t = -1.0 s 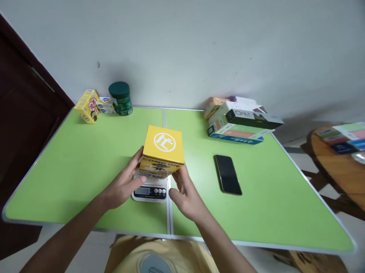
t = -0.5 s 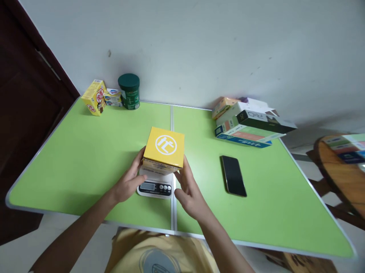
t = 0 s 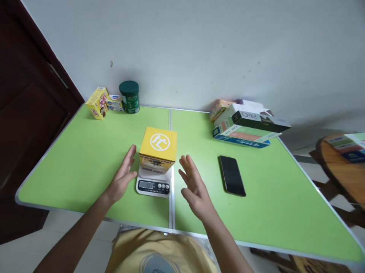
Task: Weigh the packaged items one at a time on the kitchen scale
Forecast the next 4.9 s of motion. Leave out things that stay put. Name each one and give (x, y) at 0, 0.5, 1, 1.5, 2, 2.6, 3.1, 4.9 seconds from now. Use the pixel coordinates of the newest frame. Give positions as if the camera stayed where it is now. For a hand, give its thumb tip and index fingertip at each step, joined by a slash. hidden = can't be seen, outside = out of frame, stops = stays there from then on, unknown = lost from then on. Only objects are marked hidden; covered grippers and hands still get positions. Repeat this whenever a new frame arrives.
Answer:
yellow cube-shaped box: (158, 149) (158, 149) (158, 149) (158, 149) (158, 149) (160, 149) (162, 147) (107, 103)
left hand: (137, 170)/(134, 145) (135, 177)/(132, 152) (129, 161)/(132, 142) (133, 160)/(136, 141) (134, 154)/(141, 142) (130, 158)/(138, 146) (138, 155)/(144, 141) (94, 98)/(92, 91)
right hand: (179, 186)/(187, 157) (180, 185)/(186, 157) (179, 167)/(186, 147) (176, 169)/(181, 148) (182, 170)/(186, 146) (168, 174)/(174, 150) (168, 167)/(174, 145) (107, 110)/(113, 95)

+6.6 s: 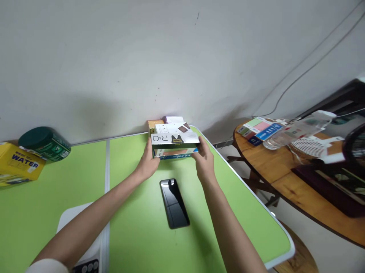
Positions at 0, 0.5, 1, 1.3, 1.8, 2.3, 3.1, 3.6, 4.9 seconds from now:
black and silver R&O toothpaste box: (175, 140) (84, 222) (85, 227) (85, 227) (83, 229) (83, 228) (86, 185) (89, 145) (85, 147)
left hand: (156, 158)/(148, 137) (42, 267)/(47, 225) outside/(39, 237) outside/(29, 240) (27, 264)/(40, 234) (21, 269)/(44, 238) (44, 204)/(55, 189) (74, 149)/(73, 145) (157, 152)/(155, 145)
right hand: (189, 153)/(195, 135) (103, 255)/(114, 212) (113, 247)/(117, 214) (113, 245)/(115, 212) (108, 246)/(112, 214) (107, 245)/(112, 215) (104, 202)/(109, 178) (98, 150)/(102, 138) (193, 154)/(193, 144)

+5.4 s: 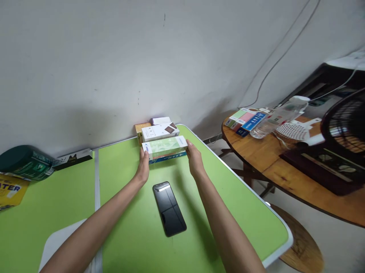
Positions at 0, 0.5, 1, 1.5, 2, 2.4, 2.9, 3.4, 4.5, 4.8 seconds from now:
green and white toothpaste box: (165, 146) (100, 222) (66, 253) (62, 255) (62, 255) (62, 255) (62, 255) (62, 255) (62, 255) (53, 258)
left hand: (145, 149)/(145, 143) (29, 259)/(61, 222) outside/(27, 260) outside outside outside outside outside outside outside
right hand: (188, 141)/(184, 138) (129, 246)/(134, 214) (89, 268)/(103, 234) (111, 248)/(116, 223) (108, 250)/(113, 225) (104, 252)/(108, 228) outside outside (88, 262)/(102, 229) outside/(95, 237)

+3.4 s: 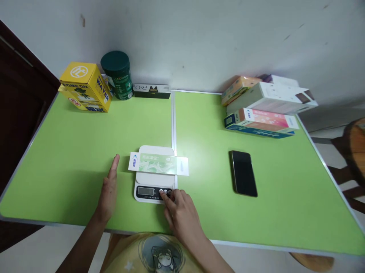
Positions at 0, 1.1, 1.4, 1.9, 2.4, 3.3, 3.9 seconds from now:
left hand: (104, 176)/(117, 157) (106, 180)/(122, 160) (111, 187)/(124, 160) (114, 181)/(128, 159) (91, 178)/(107, 156) (104, 177)/(119, 157) (111, 178)/(127, 160)
right hand: (169, 205)/(161, 190) (192, 180)/(196, 162) (194, 187)/(195, 165) (190, 185)/(192, 166) (210, 180)/(210, 163) (201, 182)/(200, 164) (196, 182)/(195, 165)

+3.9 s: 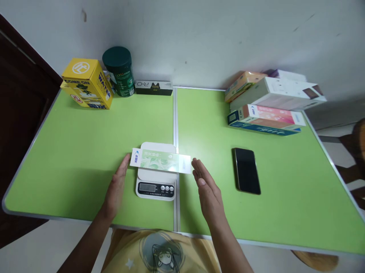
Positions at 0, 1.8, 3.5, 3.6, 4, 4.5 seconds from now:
green and white toothpaste box: (161, 161) (155, 77) stops
pink and white toothpaste box: (272, 116) (272, 116) (178, 154) (167, 159) (161, 161) (161, 161)
left hand: (113, 172)/(129, 155) (140, 86)/(138, 85) (145, 158)/(143, 144) unknown
right hand: (199, 177)/(197, 161) (176, 74)/(177, 66) (223, 179)/(216, 156) (208, 182)/(204, 161) (214, 180)/(206, 161) (229, 178)/(216, 161)

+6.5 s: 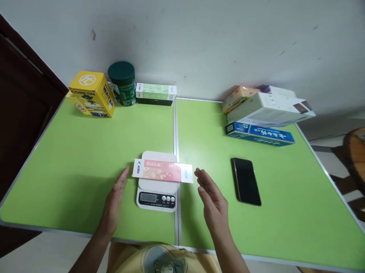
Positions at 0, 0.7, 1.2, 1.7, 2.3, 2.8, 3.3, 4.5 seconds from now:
pink and white toothpaste box: (163, 171) (163, 171) (173, 136) (160, 81) (157, 82) stops
blue toothpaste box: (260, 133) (260, 133) (260, 133) (260, 133) (260, 133) (260, 133) (258, 137) (162, 172)
left hand: (117, 183)/(128, 169) (122, 183)/(131, 170) (135, 145)/(141, 134) (137, 82)/(139, 80) (194, 120)/(193, 120) (249, 125)/(234, 120) unknown
right hand: (199, 186)/(201, 171) (192, 185)/(193, 169) (199, 152)/(203, 136) (177, 85)/(179, 74) (228, 137)/(220, 126) (323, 139)/(311, 135) (328, 149)/(309, 142) (238, 192)/(229, 176)

